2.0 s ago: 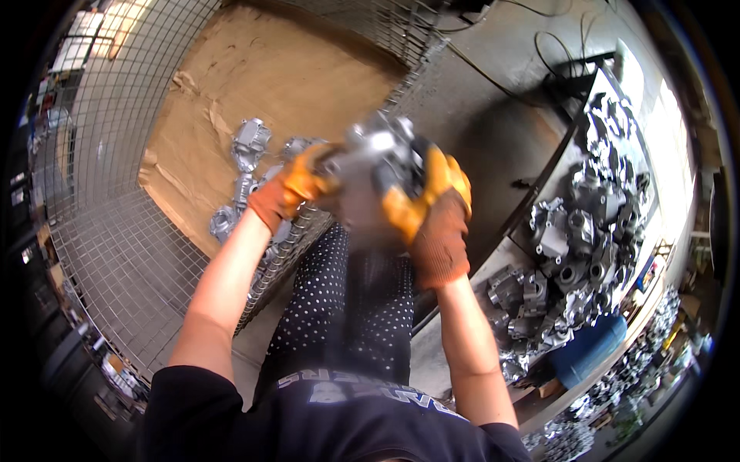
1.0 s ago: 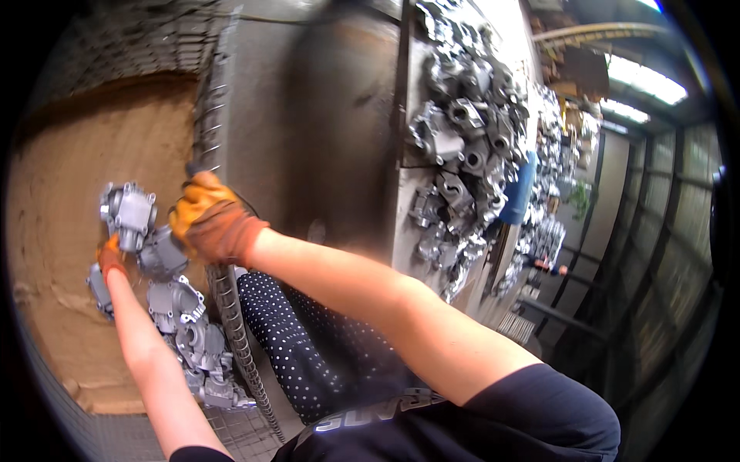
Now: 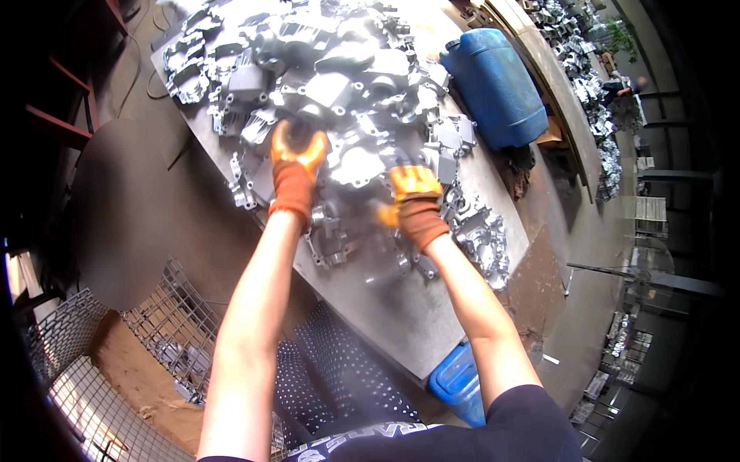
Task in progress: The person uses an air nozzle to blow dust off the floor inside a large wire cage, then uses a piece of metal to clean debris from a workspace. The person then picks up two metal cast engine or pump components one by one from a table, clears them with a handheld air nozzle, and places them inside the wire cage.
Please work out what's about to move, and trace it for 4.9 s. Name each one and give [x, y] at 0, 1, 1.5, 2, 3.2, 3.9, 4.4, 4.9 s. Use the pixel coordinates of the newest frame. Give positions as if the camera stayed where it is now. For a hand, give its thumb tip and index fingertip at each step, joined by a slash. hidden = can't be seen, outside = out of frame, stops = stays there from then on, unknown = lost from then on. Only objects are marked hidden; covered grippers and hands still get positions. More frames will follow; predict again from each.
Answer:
silver cast metal housing: [314, 139] [399, 166] [386, 264] [199, 362] [193, 383] hidden hidden hidden
left hand: [319, 135]/[284, 122] [348, 151]/[369, 170] [354, 209]/[368, 201] [202, 373]/[192, 344] [203, 386]/[201, 389] [188, 313]/[172, 305] [336, 203]/[351, 203] [332, 244]/[327, 233]
right hand: [378, 197]/[392, 161] [448, 224]/[447, 190] [434, 296]/[425, 252] [207, 344]/[210, 292] [199, 397]/[184, 390] [359, 300]/[360, 296] [384, 201]/[377, 202] [377, 197]/[368, 201]

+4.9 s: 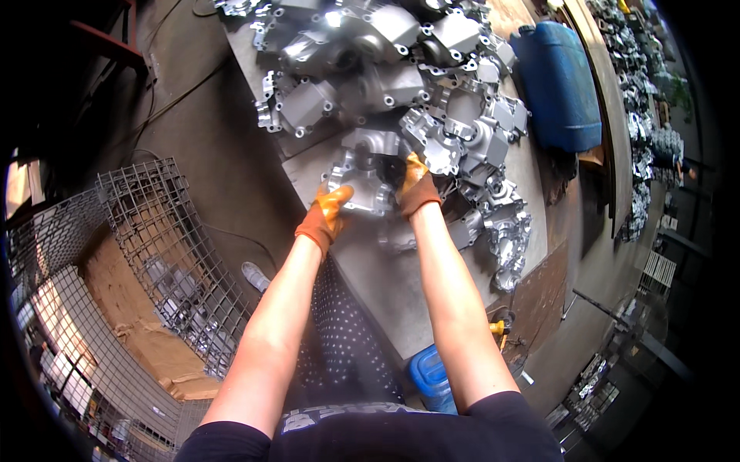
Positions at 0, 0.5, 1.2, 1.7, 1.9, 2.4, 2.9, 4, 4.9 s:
silver cast metal housing: [369, 172] [362, 165] [139, 292] [137, 269] [150, 233] [153, 208] hidden hidden hidden
silver cast housing half shell: [349, 194] [349, 194] [349, 194] [349, 194] [349, 194] [349, 194] [349, 194] [344, 247] [192, 355]
silver cast housing half shell: [399, 234] [399, 234] [399, 234] [399, 234] [399, 234] [399, 234] [399, 234] [395, 253] [308, 315]
left hand: [347, 191]/[344, 177] [344, 194]/[336, 175] [141, 317]/[132, 292] [141, 289]/[140, 273] [153, 250]/[149, 235] [150, 227]/[141, 218] [137, 278]/[127, 273] [328, 248]/[326, 235] [175, 390]/[158, 379]
right hand: [407, 152]/[396, 155] [393, 165]/[379, 167] [169, 297]/[163, 274] [122, 254]/[126, 248] [124, 251]/[127, 246] [125, 255]/[125, 253] [129, 257]/[130, 243] [396, 277]/[396, 274] [346, 366]/[343, 337]

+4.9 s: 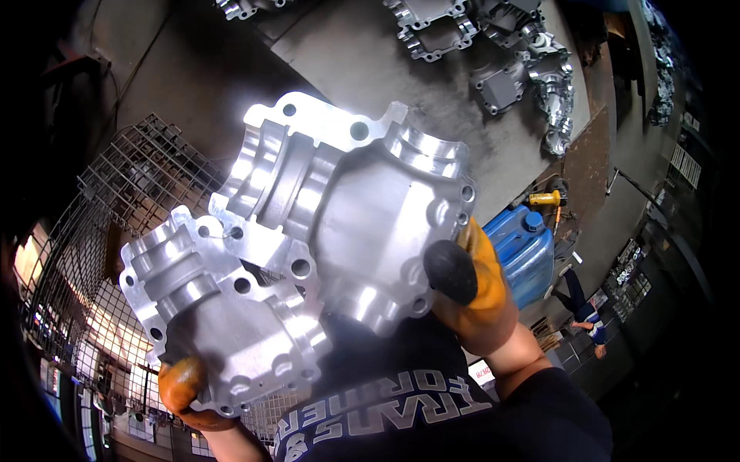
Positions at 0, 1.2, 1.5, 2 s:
silver cast housing half shell: [222, 314] [248, 275] [258, 279] [224, 286]
silver cast housing half shell: [353, 210] [300, 209] [303, 196] [174, 248]
left hand: [215, 368]/[191, 364] [239, 324]/[241, 307] [245, 344]/[243, 314] [220, 336]/[206, 320]
right hand: [420, 272]/[411, 231] [336, 205]/[338, 217] [342, 193]/[353, 186] [193, 244]/[197, 213]

